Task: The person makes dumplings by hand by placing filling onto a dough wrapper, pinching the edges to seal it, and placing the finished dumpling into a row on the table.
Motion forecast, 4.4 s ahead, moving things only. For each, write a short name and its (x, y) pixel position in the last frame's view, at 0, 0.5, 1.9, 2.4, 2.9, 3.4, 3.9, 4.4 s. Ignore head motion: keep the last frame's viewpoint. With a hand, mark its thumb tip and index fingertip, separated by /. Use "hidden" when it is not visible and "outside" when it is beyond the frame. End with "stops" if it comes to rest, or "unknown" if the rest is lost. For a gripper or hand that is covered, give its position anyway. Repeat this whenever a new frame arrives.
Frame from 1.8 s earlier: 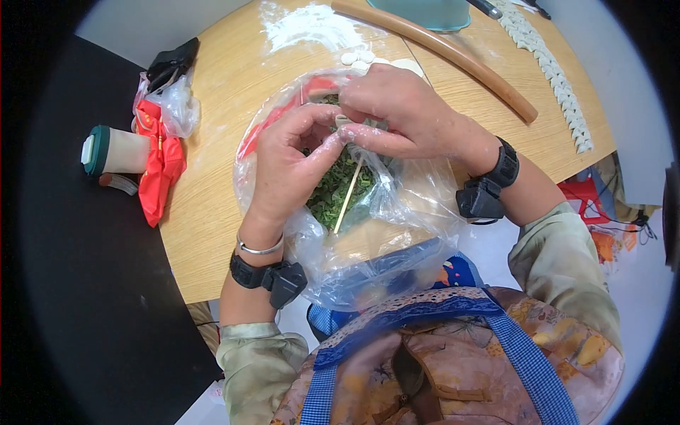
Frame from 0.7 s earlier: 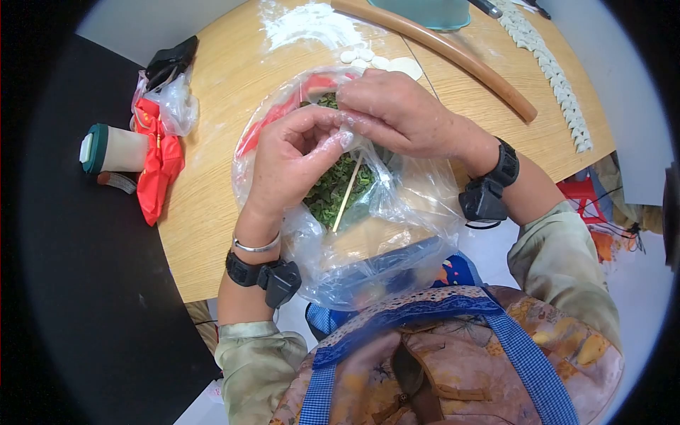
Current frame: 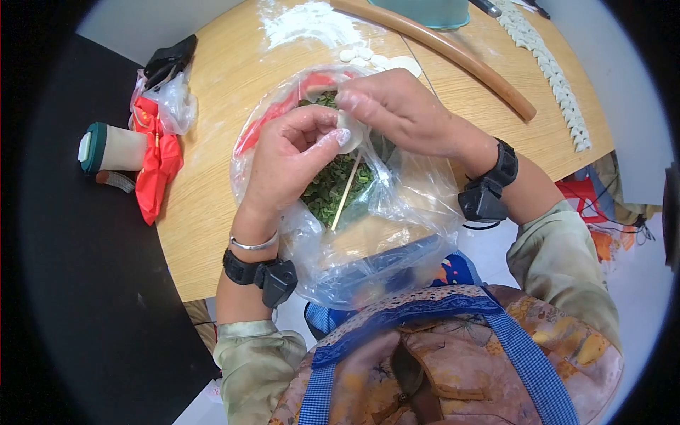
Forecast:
white filled dumpling: (350, 133) (341, 124) (328, 119) (322, 114) (324, 107) (324, 105) (324, 106) (538, 27)
left hand: (341, 136)/(345, 122) (335, 129)/(337, 117) (332, 118)/(339, 108) (326, 112)/(336, 106) (332, 117)/(325, 91) (321, 119)/(313, 94) (324, 122)/(314, 89) (325, 128)/(319, 94)
right hand: (346, 111)/(344, 108) (344, 107)/(333, 106) (341, 109)/(337, 100) (342, 108)/(332, 98) (342, 98)/(332, 100) (338, 111)/(324, 91) (341, 110)/(331, 86) (535, 25)/(540, 23)

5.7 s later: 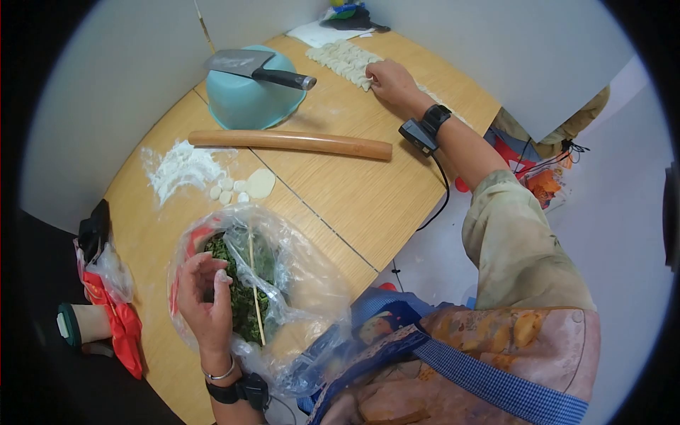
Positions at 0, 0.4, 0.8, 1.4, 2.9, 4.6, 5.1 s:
white filled dumpling: (371, 79) (385, 78) hidden hidden hidden hidden hidden
round dough wrapper made into a dumpling: (260, 184) (260, 184) (260, 184) (255, 188) (264, 185) (276, 189) (238, 195)
right hand: (374, 79)/(373, 78) (389, 74)/(386, 69) (312, 111)/(311, 105) (263, 184)/(262, 174) (266, 179)/(267, 172) (279, 178)/(277, 178) (238, 184)/(227, 177)

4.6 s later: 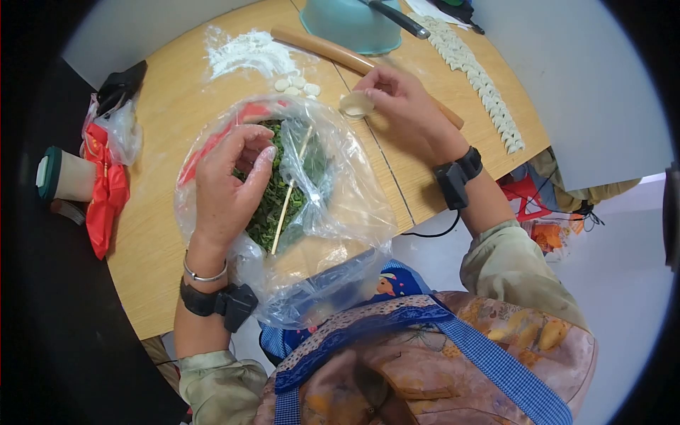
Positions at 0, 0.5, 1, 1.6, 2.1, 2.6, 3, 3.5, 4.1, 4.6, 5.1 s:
round dough wrapper made into a dumpling: (357, 103) (332, 83) (237, 136) (224, 141) (196, 145) (245, 180) (255, 174) (251, 160) (209, 162) (245, 173) (251, 171)
pinch of chopped green filling: hidden hidden hidden hidden hidden (249, 170) (254, 171) (249, 161) (208, 161) (243, 173) (251, 170)
left hand: (265, 154)/(266, 136) (268, 153)/(271, 137) (223, 130)/(220, 124) (211, 125)/(226, 118) (174, 139)/(194, 126) (213, 169)/(240, 158) (247, 170)/(261, 149) (241, 163)/(257, 143) (197, 166)/(209, 145) (225, 173)/(244, 151) (239, 171)/(256, 150)
right hand: (367, 94)/(364, 93) (346, 71)/(331, 62) (259, 134)/(254, 120) (272, 191)/(262, 177) (259, 196)/(258, 189) (264, 162)/(258, 151) (270, 169)/(264, 157) (274, 148)/(264, 137) (270, 191)/(258, 185) (269, 157)/(260, 147) (273, 156)/(267, 145)

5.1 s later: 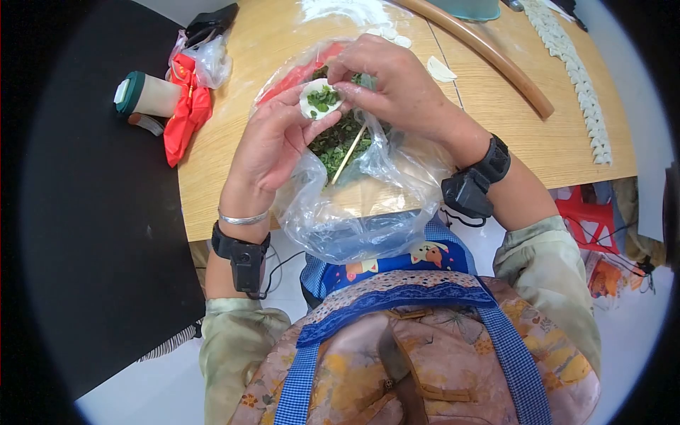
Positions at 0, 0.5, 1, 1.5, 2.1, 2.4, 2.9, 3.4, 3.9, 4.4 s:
round dough wrapper made into a dumpling: (321, 100) (308, 96) (306, 98) (315, 103) (319, 103) (322, 104) (306, 94) (307, 93) (307, 94) (310, 100)
pinch of chopped green filling: (322, 100) (309, 95) (308, 99) (317, 106) hidden hidden hidden hidden hidden hidden
left hand: (310, 98)/(330, 83) (304, 99)/(320, 81) (301, 103)/(318, 86) (304, 96)/(326, 92) (328, 103)/(332, 86) (320, 100)/(328, 85) (296, 96)/(310, 83) (297, 95)/(309, 82) (297, 97)/(310, 84) (302, 101)/(315, 87)
right hand: (344, 89)/(340, 78) (347, 96)/(333, 87) (335, 104)/(328, 96) (336, 101)/(332, 93) (337, 97)/(331, 87) (340, 101)/(329, 88) (341, 102)/(336, 85) (342, 109)/(331, 89) (338, 103)/(342, 84) (335, 108)/(341, 99)

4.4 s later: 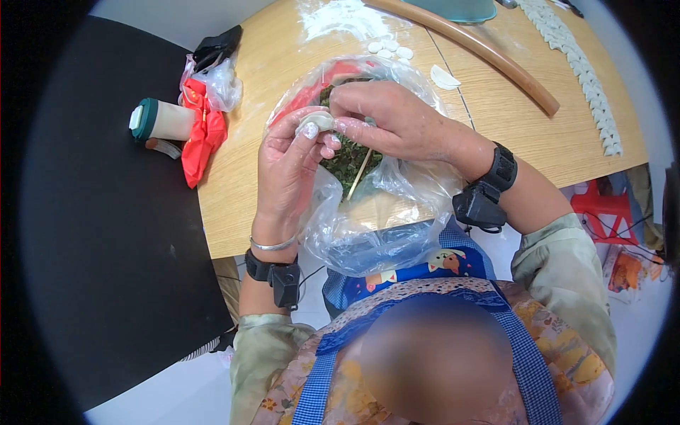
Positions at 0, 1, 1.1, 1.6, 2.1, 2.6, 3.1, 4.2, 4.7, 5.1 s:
round dough wrapper made into a dumpling: (318, 123) (321, 131) (323, 134) (323, 132) (326, 135) (326, 133) (326, 131) (329, 128) (334, 118) (326, 127)
left hand: (310, 125)/(322, 110) (321, 130)/(323, 116) (324, 133)/(326, 119) (321, 134)/(321, 118) (328, 138)/(327, 121) (333, 140)/(330, 118) (333, 140)/(332, 123) (339, 140)/(335, 116) (327, 127)/(335, 110) (315, 122)/(337, 109)
right hand: (342, 129)/(347, 120) (345, 140)/(357, 124) (345, 142)/(355, 125) (343, 134)/(339, 124) (339, 135)/(329, 126) (341, 137)/(334, 125) (342, 140)/(352, 122) (339, 138)/(342, 126) (344, 134)/(364, 122) (345, 129)/(325, 111)

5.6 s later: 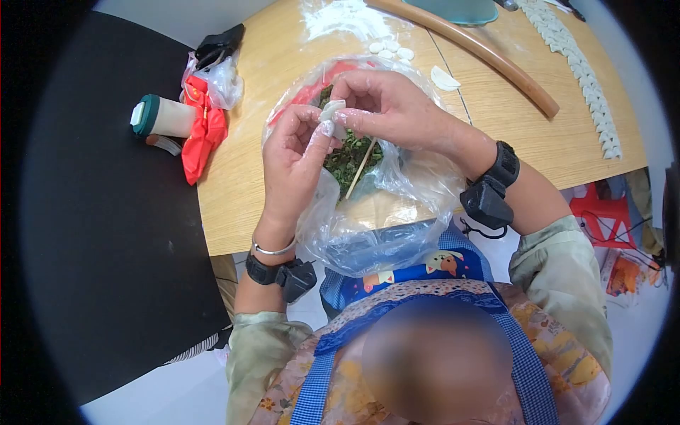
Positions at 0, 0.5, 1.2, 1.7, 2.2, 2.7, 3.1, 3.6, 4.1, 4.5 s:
round dough wrapper made into a dumpling: (334, 117) (335, 117) (338, 127) (340, 135) (339, 140) (339, 141) (345, 146) (347, 139) (346, 128) (345, 122)
left hand: (329, 125)/(328, 120) (300, 115)/(321, 126) (306, 121)/(323, 140) (325, 128)/(325, 142) (311, 118)/(322, 149) (310, 120)/(316, 145) (328, 125)/(328, 146) (323, 116)/(327, 141) (325, 114)/(332, 137) (316, 114)/(326, 133)
right hand: (339, 122)/(337, 115) (340, 118)/(333, 111) (338, 130)/(332, 121) (338, 146)/(334, 135) (338, 148)/(337, 143) (339, 146)/(340, 140) (341, 151)/(340, 144) (338, 138)/(342, 136) (336, 125)/(340, 126) (340, 116)/(338, 115)

